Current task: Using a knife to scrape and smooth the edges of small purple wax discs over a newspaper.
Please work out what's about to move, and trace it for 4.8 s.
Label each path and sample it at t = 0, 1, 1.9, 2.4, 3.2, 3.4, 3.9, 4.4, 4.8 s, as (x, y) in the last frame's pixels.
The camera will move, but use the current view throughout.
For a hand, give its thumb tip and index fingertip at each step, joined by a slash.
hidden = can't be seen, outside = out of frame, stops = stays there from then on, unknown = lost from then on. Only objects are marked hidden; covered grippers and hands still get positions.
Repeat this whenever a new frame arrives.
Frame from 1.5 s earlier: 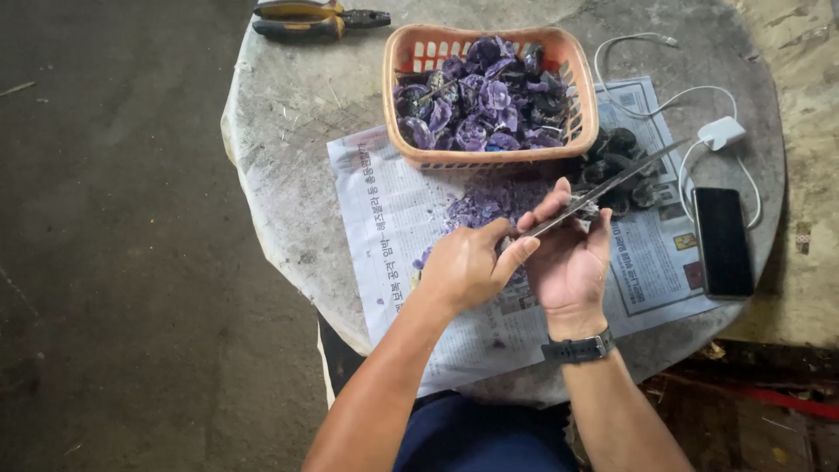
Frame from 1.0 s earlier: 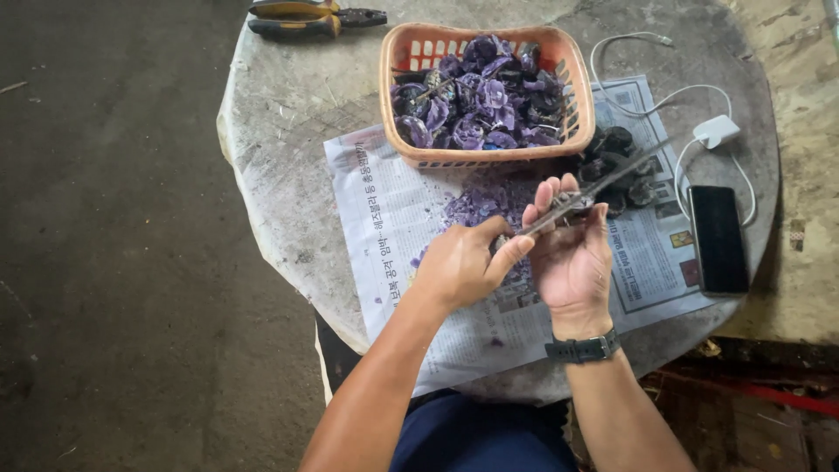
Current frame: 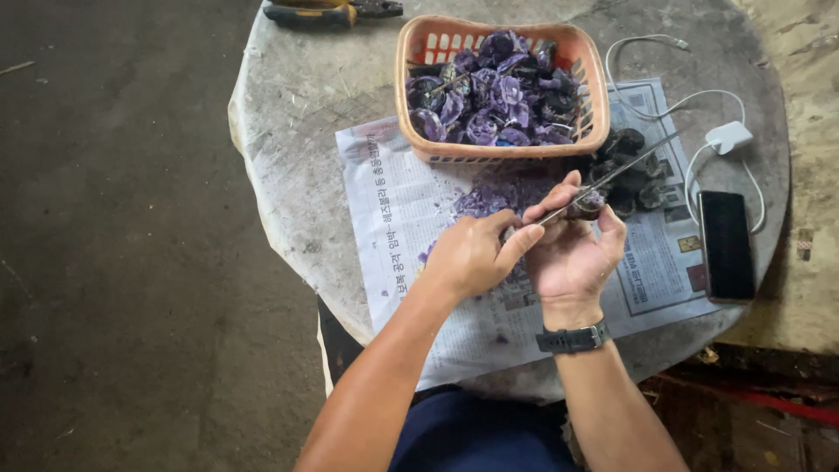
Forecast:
long steel knife: (577, 198) (602, 200) (536, 196) (531, 171) (559, 195) (562, 200) (598, 226) (603, 219) (599, 198)
dark purple wax disc: (587, 202) (583, 207) (632, 188) hidden hidden hidden hidden hidden hidden
dark purple wax disc: hidden hidden hidden (575, 84) (566, 194) (551, 206) (561, 213) (583, 212) (582, 210)
left hand: (536, 229)/(518, 233) (540, 243)/(521, 242) (525, 231)/(511, 234) (503, 235)/(495, 230) (523, 251)/(504, 234) (524, 251)/(506, 237) (546, 271)/(518, 252) (548, 266)/(520, 246) (547, 246)/(514, 237)
right hand: (608, 207)/(574, 176) (597, 220)/(582, 178) (616, 180)/(624, 159) (573, 92)/(581, 85) (589, 216)/(573, 171) (580, 217)/(566, 174) (632, 197)/(572, 188) (675, 224)/(591, 190) (636, 183)/(579, 191)

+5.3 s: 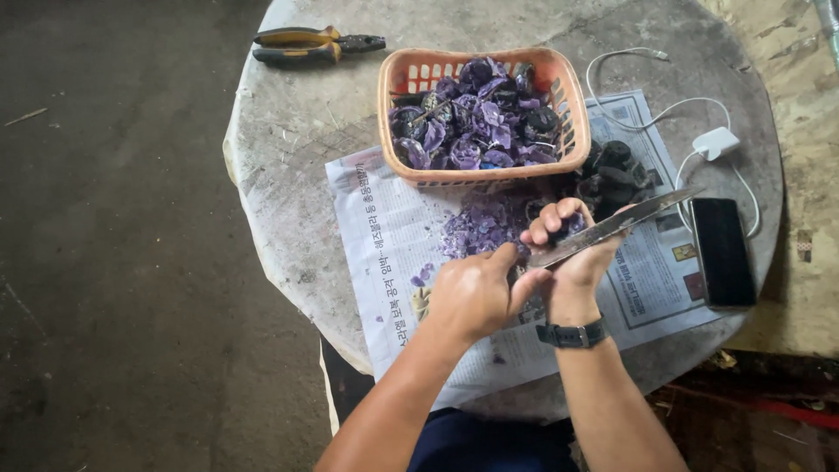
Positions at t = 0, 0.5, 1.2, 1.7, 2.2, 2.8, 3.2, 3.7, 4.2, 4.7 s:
long steel knife: (593, 235) (592, 236) (590, 224) (546, 196) (555, 200) (533, 190) (540, 193) (557, 203) (546, 196) (590, 227)
dark purple wax disc: (566, 228) (570, 225) (565, 221) (564, 215) (553, 213) (561, 214) (559, 223) (560, 215) (568, 216) (557, 215)
left hand: (541, 276)/(514, 265) (538, 280)/(508, 267) (534, 272)/(509, 260) (514, 247)/(494, 243) (520, 251)/(496, 246) (503, 251)/(490, 244) (508, 252)/(493, 245) (513, 258)/(496, 249) (511, 255)/(495, 243) (535, 273)/(512, 255)
right hand: (634, 206)/(565, 213) (641, 203)/(567, 199) (632, 194)/(566, 198) (587, 193)/(555, 173) (593, 192)/(534, 183) (588, 192)/(551, 193) (565, 187)/(555, 205) (576, 194)/(562, 185) (542, 208)/(559, 216) (606, 186)/(534, 174)

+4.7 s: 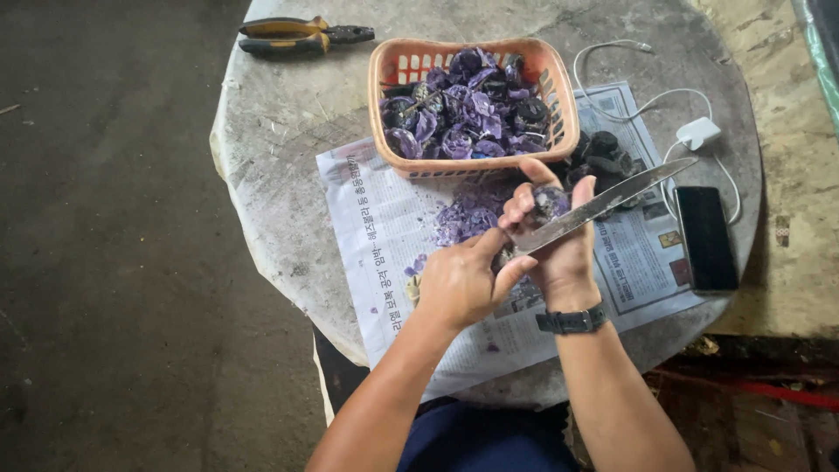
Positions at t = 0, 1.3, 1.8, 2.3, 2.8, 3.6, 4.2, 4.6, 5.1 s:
long steel knife: (581, 215) (566, 192) (575, 199) (550, 199) (588, 219) (591, 211) (560, 193) (531, 170) (498, 166)
dark purple wax disc: (548, 205) (542, 206) (559, 208) (562, 215) (561, 209) (570, 211) (590, 163) (599, 140) hidden
dark round wax disc: (525, 201) (525, 201) (525, 201) (525, 201) (525, 201) (525, 201) (525, 201) (525, 201) (542, 207)
left hand: (528, 261)/(505, 245) (518, 248)/(495, 241) (534, 251)/(497, 246) (519, 250)/(495, 240) (531, 268)/(502, 252) (532, 260)/(503, 251) (523, 245)/(495, 237) (505, 228)/(483, 226) (486, 223)/(472, 221)
right hand: (595, 175)/(525, 164) (602, 186)/(540, 187) (611, 186)/(547, 186) (626, 193)/(555, 173) (631, 185)/(560, 188) (645, 208)/(567, 190) (599, 166)/(549, 183) (589, 144)/(612, 112) (524, 221)/(533, 184)

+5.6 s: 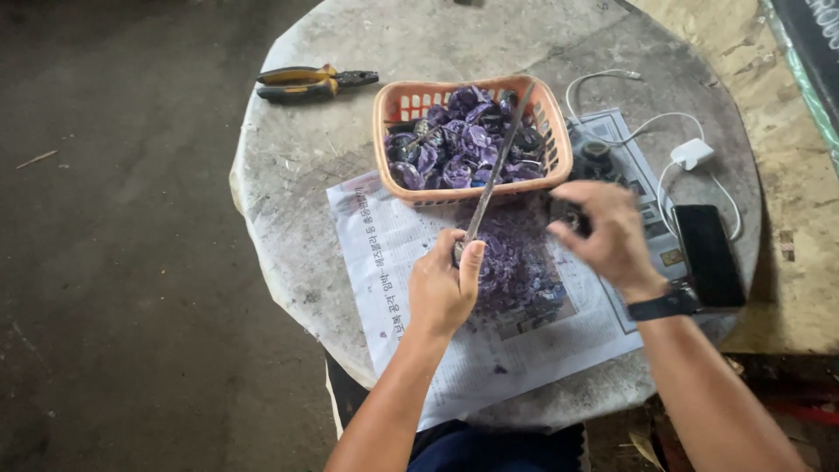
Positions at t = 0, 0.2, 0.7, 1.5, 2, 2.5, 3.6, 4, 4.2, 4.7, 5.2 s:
long steel knife: (490, 184) (496, 186) (459, 177) (467, 171) (481, 193) (509, 222) (557, 219) (556, 223) (559, 236) (566, 227) (549, 233)
dark round wax disc: (572, 219) (587, 173) (598, 151) hidden hidden hidden hidden hidden hidden hidden hidden
dark purple wax disc: hidden hidden hidden (532, 102) (538, 150) (545, 207) (547, 221) (561, 236) (554, 232) (551, 229) (555, 235)
left hand: (482, 244)/(471, 243) (485, 246)/(472, 243) (457, 237)/(459, 238) (466, 243)/(465, 241) (479, 251)/(475, 244) (501, 268)/(483, 254) (524, 275)/(496, 261) (527, 272)/(498, 262) (528, 281)/(503, 270) (525, 280)/(501, 266) (520, 282)/(500, 268)
right hand: (548, 224)/(554, 193) (575, 181)/(581, 153) (609, 171)/(615, 154) (542, 106)/(554, 94) (525, 249)/(526, 241) (555, 217)/(543, 180) (596, 211)/(546, 198) (603, 210)/(552, 206) (582, 215)/(554, 196) (576, 213)/(550, 195) (564, 209)/(552, 206)

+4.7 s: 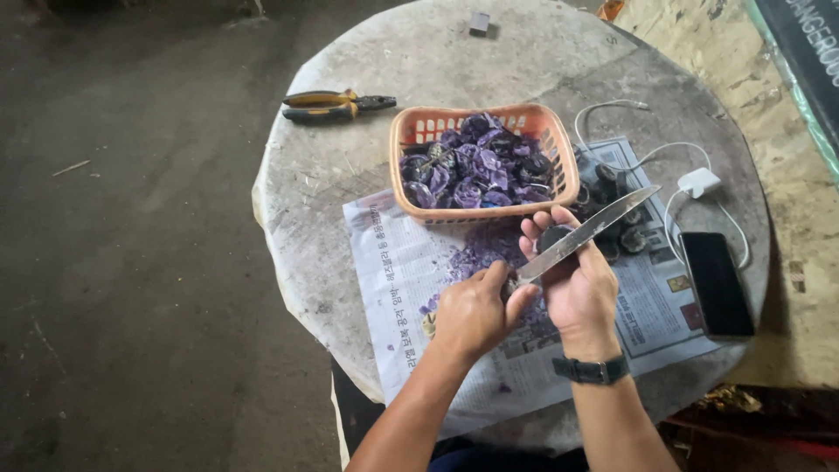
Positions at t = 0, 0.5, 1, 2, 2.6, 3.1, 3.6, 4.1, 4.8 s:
long steel knife: (572, 241) (555, 247) (587, 266) (560, 235) (574, 235) (582, 236) (557, 220) (562, 242) (567, 241)
dark purple wax disc: (557, 244) (562, 251) (562, 242) (556, 227) (566, 235) (579, 234) (586, 257) (562, 241) (580, 244)
left hand: (531, 290)/(509, 277) (526, 293)/(508, 279) (534, 312)/(515, 290) (521, 287)/(503, 273) (534, 282)/(506, 277) (543, 280)/(510, 275) (535, 263)/(506, 262) (527, 289)/(508, 283) (529, 290)/(508, 281)
right hand: (582, 228)/(557, 211) (571, 226)/(560, 223) (590, 223)/(550, 210) (591, 203)/(541, 191) (611, 218)/(560, 218) (621, 221)/(570, 220) (616, 235)/(577, 223) (592, 233)/(554, 221) (622, 224)/(565, 206)

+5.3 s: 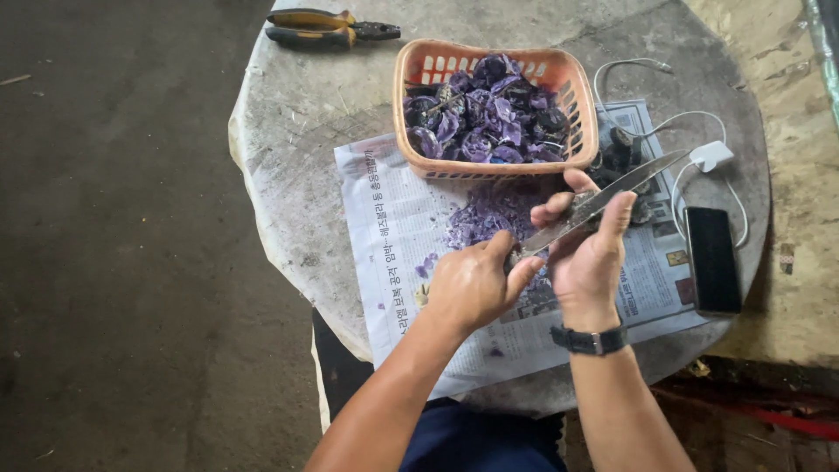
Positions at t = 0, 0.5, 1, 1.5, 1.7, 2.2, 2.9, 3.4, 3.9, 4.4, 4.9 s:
long steel knife: (585, 211) (552, 192) (488, 175) (506, 176) (513, 175) (533, 204) (568, 209) (571, 205) (584, 222) (563, 207) (547, 194)
dark purple wax disc: (585, 210) (590, 228) hidden hidden hidden hidden hidden hidden hidden hidden hidden
dark purple wax disc: (551, 122) (551, 122) (551, 122) (562, 108) (573, 119) (569, 193) (559, 197) (564, 198) (581, 224) (586, 235) (620, 199)
left hand: (534, 264)/(510, 253) (527, 249)/(497, 245) (482, 236)/(475, 230) (493, 242)/(480, 232) (497, 243)/(481, 233) (510, 258)/(492, 243) (522, 268)/(502, 250) (527, 262)/(501, 251) (541, 268)/(508, 260) (531, 256)/(498, 250) (514, 257)/(494, 241)
right hand: (638, 196)/(569, 174) (620, 194)/(590, 184) (585, 103)/(577, 95) (575, 104)/(562, 85) (591, 123)/(591, 89) (590, 176)/(578, 162) (631, 185)/(561, 167) (623, 182)/(566, 179) (630, 207)/(582, 198) (628, 202)/(576, 192) (616, 173)/(610, 166)

